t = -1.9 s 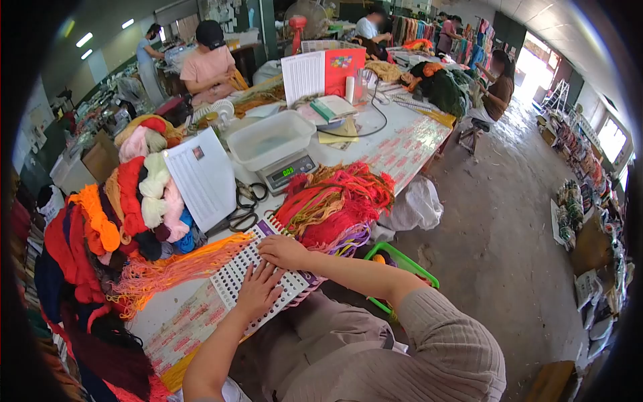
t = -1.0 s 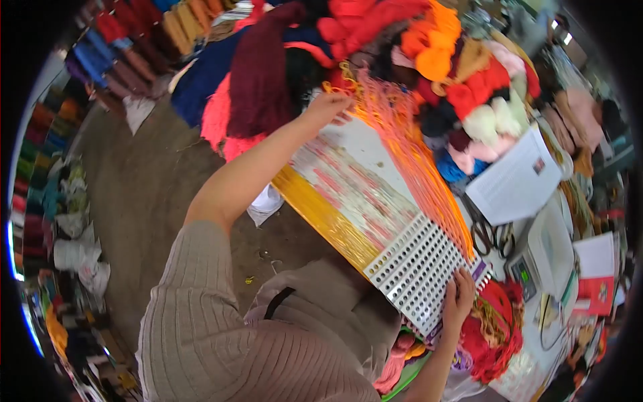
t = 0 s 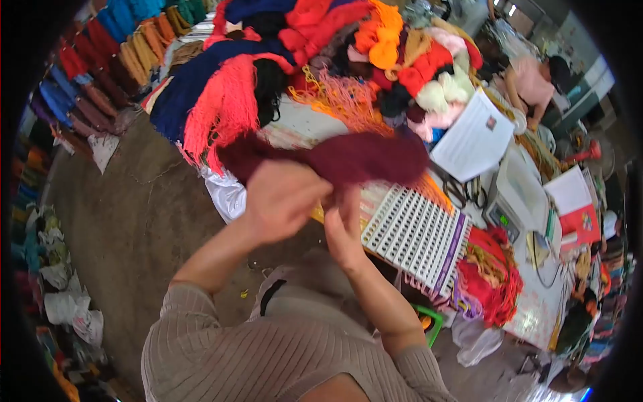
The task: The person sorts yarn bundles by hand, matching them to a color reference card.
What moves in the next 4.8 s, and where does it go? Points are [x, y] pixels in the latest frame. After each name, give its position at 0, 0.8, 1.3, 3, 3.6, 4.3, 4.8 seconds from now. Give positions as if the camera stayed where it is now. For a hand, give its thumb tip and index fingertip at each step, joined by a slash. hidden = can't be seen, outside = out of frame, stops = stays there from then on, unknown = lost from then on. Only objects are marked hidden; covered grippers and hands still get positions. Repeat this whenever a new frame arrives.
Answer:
large maroon yarn bundle: [327, 161] [343, 243] [319, 253] [283, 76] [339, 178] [335, 175] [335, 175]
left hand: [308, 197]/[319, 188] [348, 241]/[360, 212] [308, 247]/[339, 222] unknown
right hand: [330, 211]/[339, 170] [367, 261]/[375, 219] [343, 257]/[351, 231] [387, 245]/[387, 230] [404, 222]/[404, 222] [428, 231]/[417, 237] [442, 232]/[433, 240]

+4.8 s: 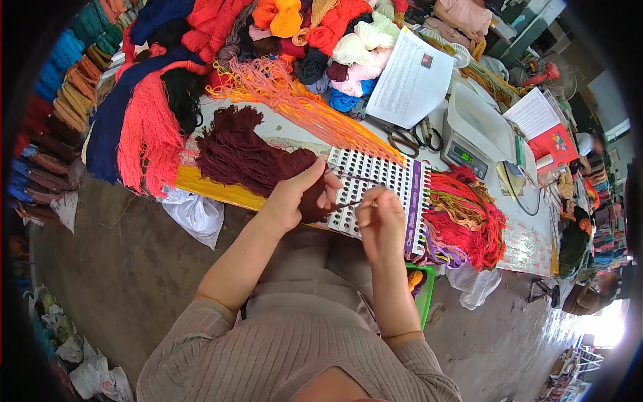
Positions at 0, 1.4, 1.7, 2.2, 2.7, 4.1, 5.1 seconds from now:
large maroon yarn bundle: [257, 164] [257, 164] [256, 163] [262, 165] [263, 166] [263, 167] [227, 154]
left hand: [320, 165]/[339, 182] [316, 162]/[334, 168] [317, 165]/[336, 177] [339, 185]/[361, 191] [327, 171]/[349, 177] [322, 166]/[343, 169] [138, 95]/[134, 104]
right hand: [385, 193]/[376, 204] [365, 197]/[354, 205] [337, 222]/[325, 231] [342, 201]/[340, 200] [368, 196]/[357, 198] [372, 196]/[363, 196] [555, 202]/[548, 202]

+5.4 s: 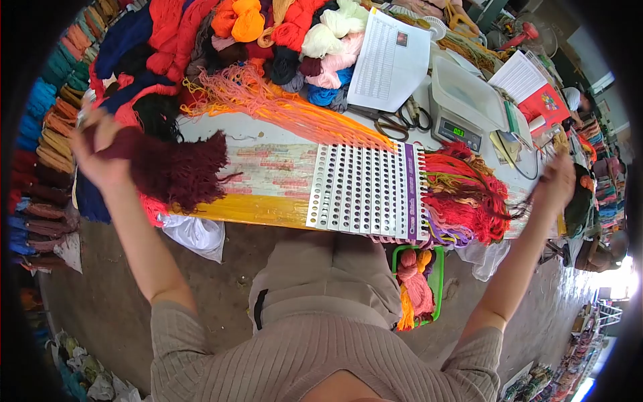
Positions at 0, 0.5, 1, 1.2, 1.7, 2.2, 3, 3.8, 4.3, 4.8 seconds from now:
large maroon yarn bundle: [169, 166] [227, 171] [235, 161] [235, 161] [233, 161] [216, 157] [228, 155] [231, 150] [235, 163] [229, 170]
thin bunch of maroon strands: [507, 206] [408, 177] [406, 175] [407, 176] [398, 174] [379, 165] [382, 166] stops
left hand: [77, 135]/[92, 96] [304, 147]/[311, 152] [321, 147]/[322, 154] [316, 144]/[313, 161] [311, 139]/[306, 157] [269, 114]/[275, 115] [293, 132]/[309, 127] [294, 128]/[306, 124] [303, 181]/[303, 180] [300, 193]/[302, 190]
right hand: [563, 157]/[558, 149] [329, 147]/[333, 148] [328, 145]/[332, 146] [326, 148]/[331, 143] [326, 151]/[333, 134] [326, 147]/[333, 133] [324, 153]/[319, 138] [324, 146]/[324, 129] [320, 151]/[315, 139] [321, 150]/[321, 144]

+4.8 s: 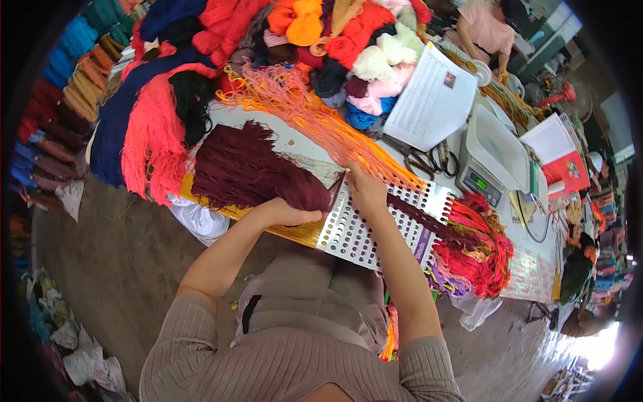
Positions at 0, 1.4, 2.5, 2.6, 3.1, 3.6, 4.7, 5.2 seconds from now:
large maroon yarn bundle: [253, 173] [242, 160] [246, 167] [228, 167] [263, 163] [268, 163] [236, 143] [266, 189]
thin bunch of maroon strands: [407, 208] [407, 209] [346, 174] [312, 147] [355, 174] hidden [273, 143] [273, 143]
left hand: [319, 214]/[321, 211] [306, 134]/[308, 139] [315, 137]/[322, 147] [268, 115]/[276, 121] [330, 165]/[339, 140] [324, 159]/[330, 137] [240, 77]/[246, 76] [342, 169]/[360, 173]
right hand: [349, 175]/[350, 169] [352, 171]/[358, 169] [349, 175]/[355, 170] [347, 177]/[354, 172] [364, 174]/[371, 174] [345, 180]/[359, 168] [355, 169]/[357, 162] [361, 197]/[358, 199]

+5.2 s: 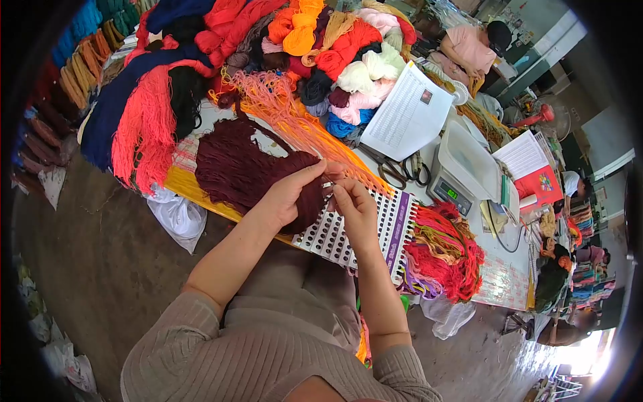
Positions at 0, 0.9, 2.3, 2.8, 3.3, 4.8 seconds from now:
left hand: [321, 163]/[337, 168] [308, 159]/[324, 182] [299, 166]/[315, 171] [298, 165]/[313, 173] [298, 165]/[313, 175] [293, 165]/[312, 188]
right hand: [337, 189]/[334, 191] [357, 195]/[345, 200] [329, 203]/[324, 208] [338, 204]/[331, 209] [339, 208]/[329, 210] [372, 203]/[360, 208]

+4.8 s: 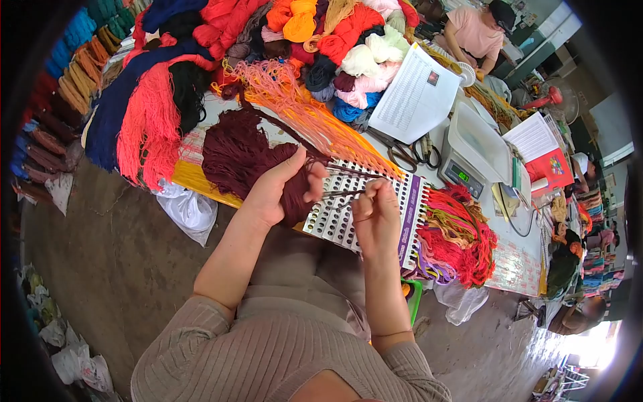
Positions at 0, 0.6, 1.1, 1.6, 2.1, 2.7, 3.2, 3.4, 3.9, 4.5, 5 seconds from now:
large maroon yarn bundle: [253, 161] [258, 167] [258, 167] [258, 167] [254, 164] [232, 144] [217, 132] [238, 152] [254, 152] [250, 152] [250, 139]
thin bunch of maroon strands: hidden hidden hidden hidden hidden [437, 194] [444, 215] [424, 217] [414, 209] [405, 204] [395, 195]
left hand: [300, 151]/[320, 173] [326, 167]/[349, 175] [317, 163]/[336, 168] [317, 165]/[333, 172] [314, 162]/[330, 172] [160, 83]/[156, 89] [234, 88]/[241, 82] [319, 146]/[325, 154] [341, 164]/[342, 170] [330, 151]/[329, 165] [313, 129]/[319, 129]
right hand: [382, 187]/[371, 192] [341, 191]/[337, 190] [351, 191]/[341, 194] [356, 191]/[347, 194] [341, 200]/[338, 203] [546, 224]/[541, 223] [456, 185]/[456, 175] [358, 168]/[364, 162] [352, 166]/[354, 167] [348, 167]/[355, 162] [350, 165]/[357, 161]

